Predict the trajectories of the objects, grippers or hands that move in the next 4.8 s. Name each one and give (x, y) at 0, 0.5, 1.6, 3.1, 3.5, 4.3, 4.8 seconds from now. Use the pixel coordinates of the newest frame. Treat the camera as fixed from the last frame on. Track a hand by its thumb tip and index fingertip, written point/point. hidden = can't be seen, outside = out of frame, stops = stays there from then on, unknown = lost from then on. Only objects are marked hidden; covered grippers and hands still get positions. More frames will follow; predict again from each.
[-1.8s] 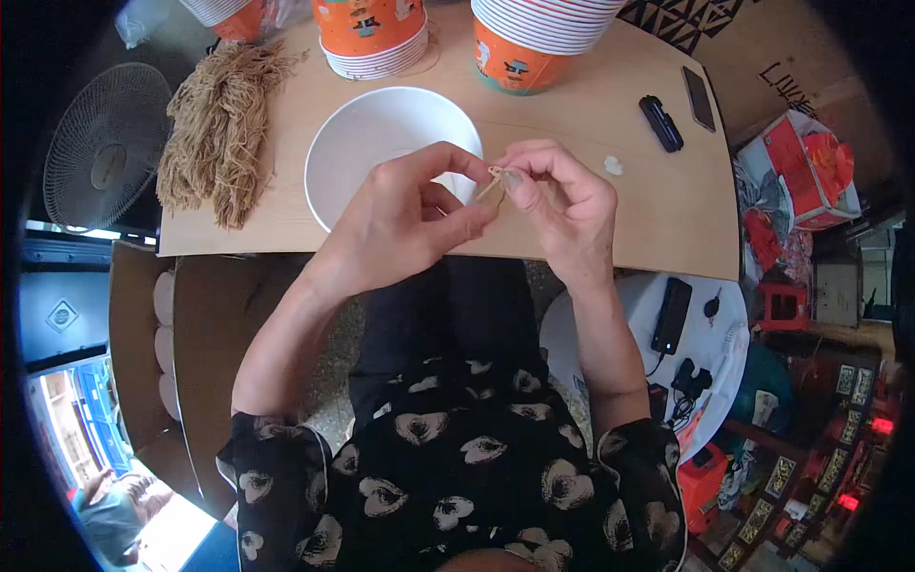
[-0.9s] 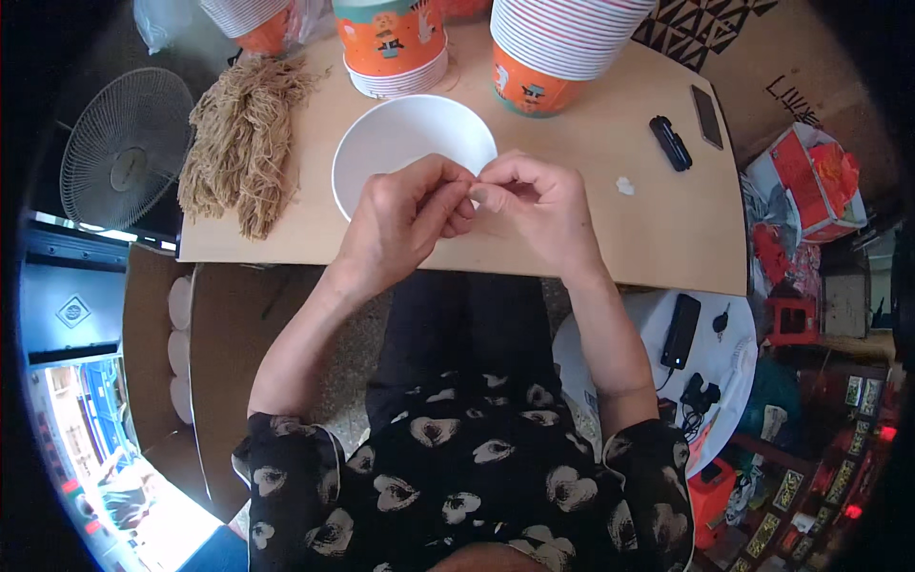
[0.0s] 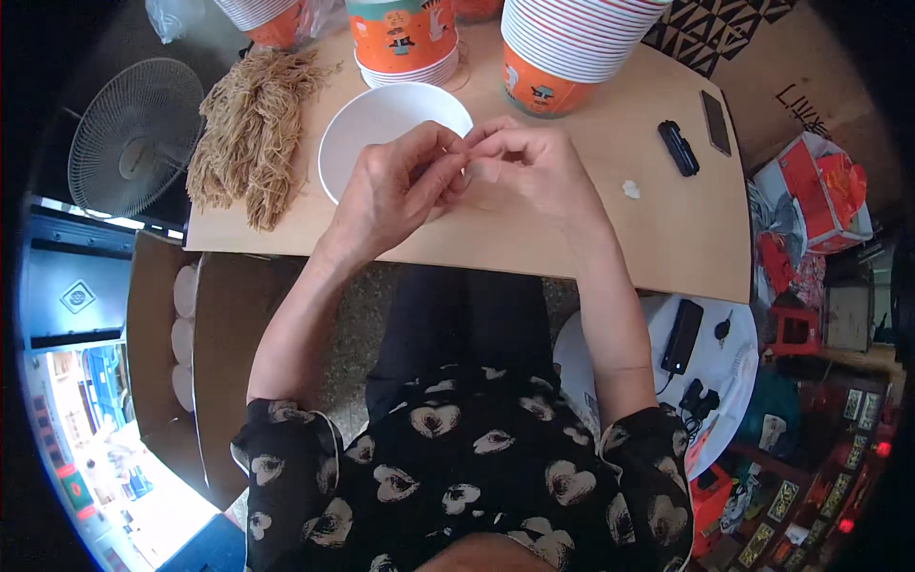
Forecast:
piece of tan twine: (465, 162) (453, 168) (468, 171) (439, 161) (434, 164) (439, 153) (437, 136)
left hand: (456, 157)/(456, 160) (436, 164)/(440, 164) (450, 170)/(451, 167) (427, 149)/(439, 151) (425, 158)/(440, 154) (433, 153)/(430, 149) (426, 133)/(424, 129)
right hand: (471, 166)/(464, 155) (634, 192)/(639, 182) (504, 180)/(499, 182) (659, 217)/(657, 234) (578, 343)/(574, 310) (447, 147)/(436, 137) (554, 186)/(567, 149)

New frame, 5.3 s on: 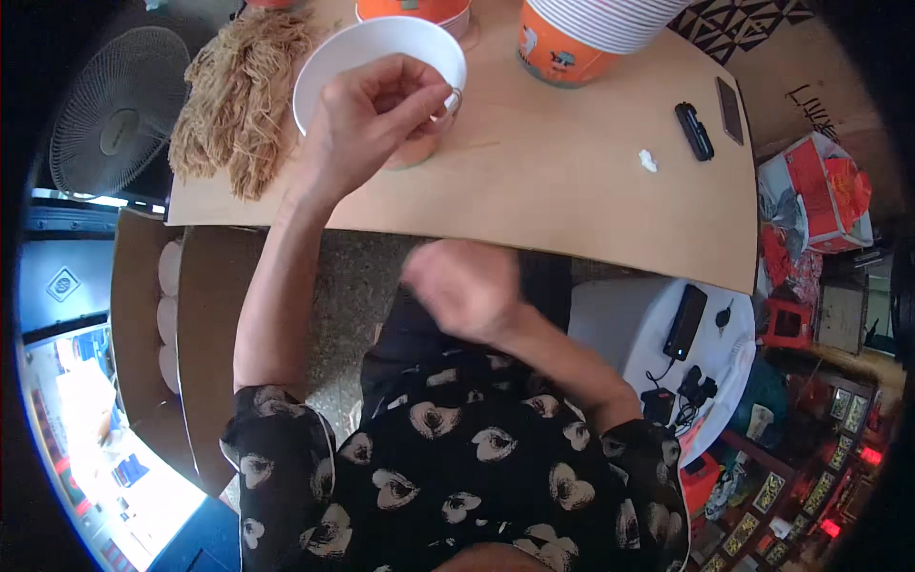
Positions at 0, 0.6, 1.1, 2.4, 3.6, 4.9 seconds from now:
piece of tan twine: (456, 99) (477, 113) (517, 108) (525, 118) (525, 81) (515, 111)
left hand: (442, 93)/(441, 93) (452, 77)/(469, 91) (509, 118)/(519, 104) (498, 97)/(500, 103) (508, 74)/(517, 102) (493, 124)/(503, 110)
right hand: (419, 277)/(415, 272) (518, 114)/(506, 111) (547, 99)/(534, 103) (576, 86)/(536, 122) (562, 65)/(550, 71) (530, 82)/(514, 80)

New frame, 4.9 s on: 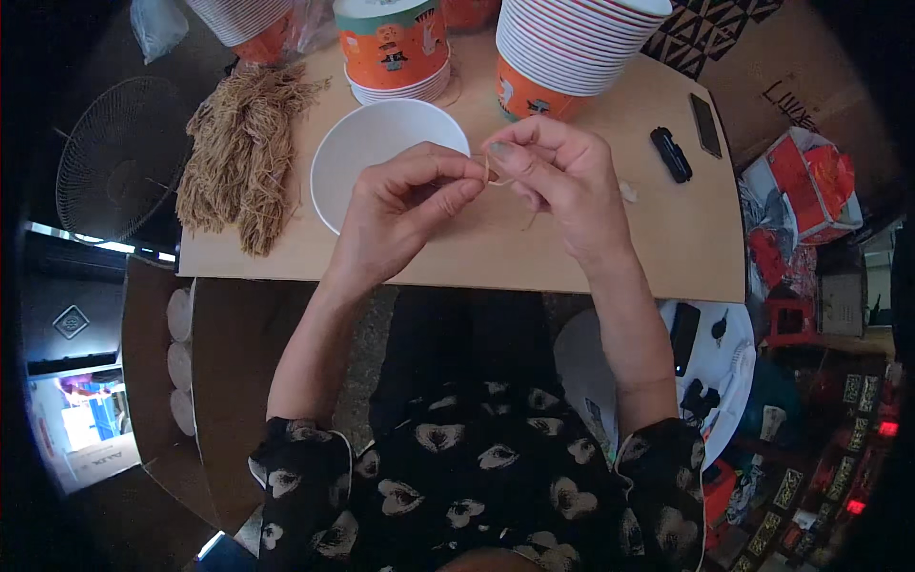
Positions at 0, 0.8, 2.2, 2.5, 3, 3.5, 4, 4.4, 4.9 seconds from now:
piece of tan twine: (490, 174) (471, 166) (472, 177) (476, 181) (482, 197) (484, 196) (481, 196) (481, 197) (491, 203)
left hand: (472, 188)/(481, 174) (457, 178)/(462, 159) (456, 167)/(468, 165) (459, 182)/(467, 175) (466, 207)/(474, 195) (467, 207)/(478, 196) (464, 203)/(473, 198) (470, 200)/(475, 195) (471, 198)/(476, 192)
right hand: (501, 148)/(487, 146) (482, 163)/(472, 173) (484, 183)/(484, 172) (478, 195)/(483, 166) (490, 210)/(487, 198) (495, 202)/(501, 201) (499, 185)/(489, 186) (486, 202)/(486, 189) (504, 197)/(500, 191)

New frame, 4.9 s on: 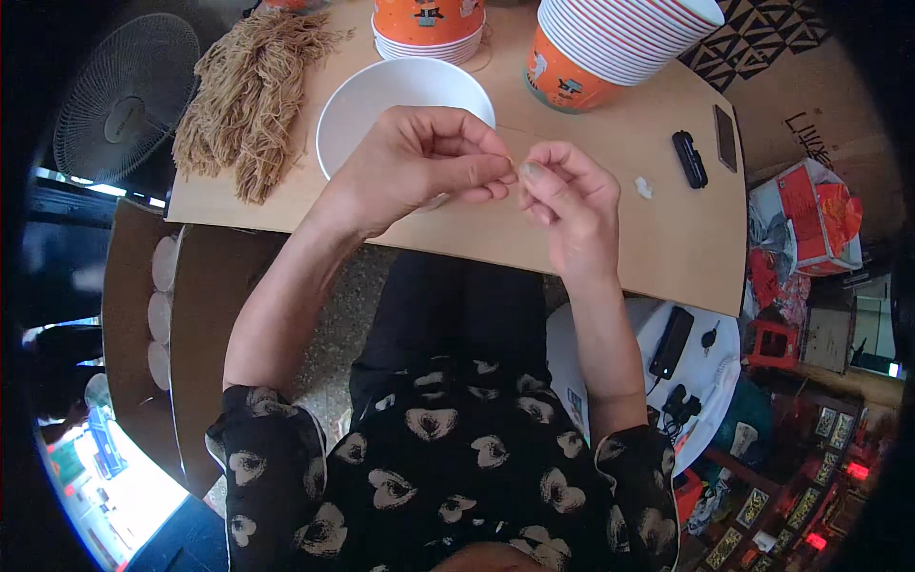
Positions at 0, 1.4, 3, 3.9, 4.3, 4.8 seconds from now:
orange paper bucket with white inside: (402, 114) (402, 114) (402, 114) (402, 114) (411, 137) (427, 142)
piece of tan twine: (518, 173) (510, 171) (551, 151) (553, 128) (551, 144) (594, 152)
right hand: (532, 169)/(528, 162) (532, 159)/(514, 166) (580, 104)/(565, 116) (665, 102)/(644, 86) (711, 79)/(693, 88) (778, 133)/(760, 142)

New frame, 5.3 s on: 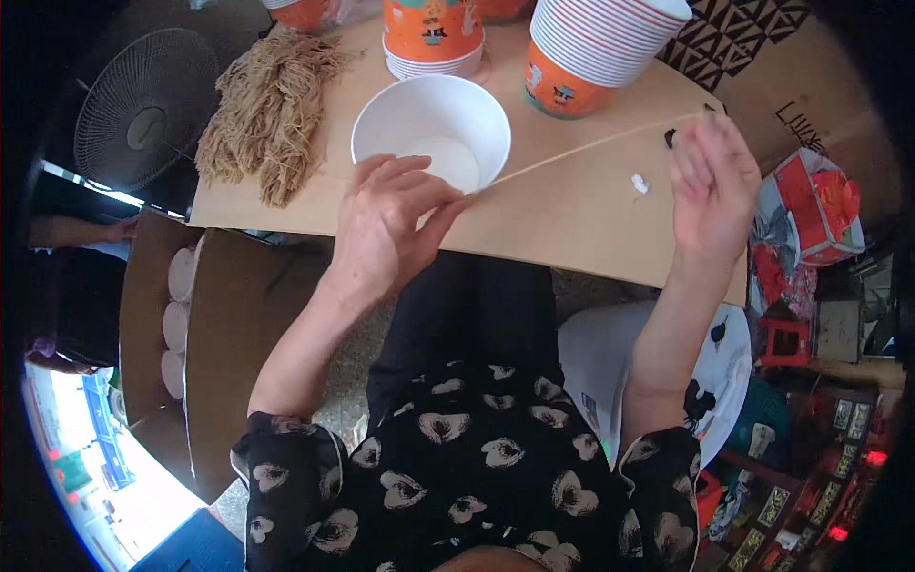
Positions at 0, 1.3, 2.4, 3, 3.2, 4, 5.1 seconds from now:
piece of tan twine: (572, 152) (423, 155) (423, 155) (457, 258) (488, 248) (415, 226) (416, 203)
left hand: (455, 203)/(446, 199) (556, 235)/(569, 167) (500, 237)/(502, 231) (416, 244)/(410, 218) (444, 190)/(442, 171) (428, 236)/(450, 205) (409, 212)/(402, 209)
right hand: (710, 125)/(690, 120) (588, 266)/(595, 260) (513, 233)/(505, 215) (539, 229)/(527, 217) (520, 241)/(493, 240) (443, 233)/(432, 254) (449, 228)/(440, 227)

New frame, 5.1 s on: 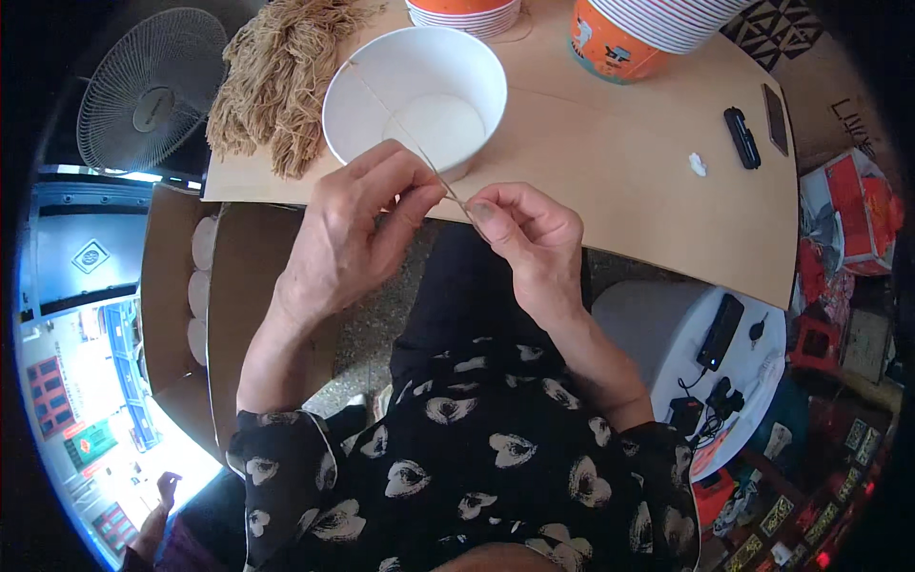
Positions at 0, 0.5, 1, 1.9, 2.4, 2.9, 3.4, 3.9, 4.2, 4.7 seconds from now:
orange paper bucket with white inside: (415, 103) (431, 104) (430, 111) (433, 113) (427, 112) (431, 111) (433, 112) (426, 107) (441, 119) (452, 93)
piece of tan twine: (440, 180) (453, 200) (443, 211) (444, 221) (443, 223) (447, 227) (449, 228) (432, 211) (426, 208) (493, 168)
left hand: (430, 194)/(422, 189) (445, 197)/(451, 139) (406, 189)/(409, 172) (453, 192)/(458, 138) (453, 183)/(461, 148) (462, 184)/(468, 148) (463, 173)/(469, 146) (461, 152)/(459, 155) (473, 132)/(470, 138) (521, 108)/(523, 116)
right hand: (479, 211)/(470, 208) (504, 195)/(502, 189) (491, 187)/(491, 183) (488, 197)/(491, 196) (493, 196)/(498, 192) (487, 203)/(491, 198) (488, 193)/(489, 188) (503, 184)/(499, 180) (517, 178)/(515, 175) (563, 109)/(554, 93)

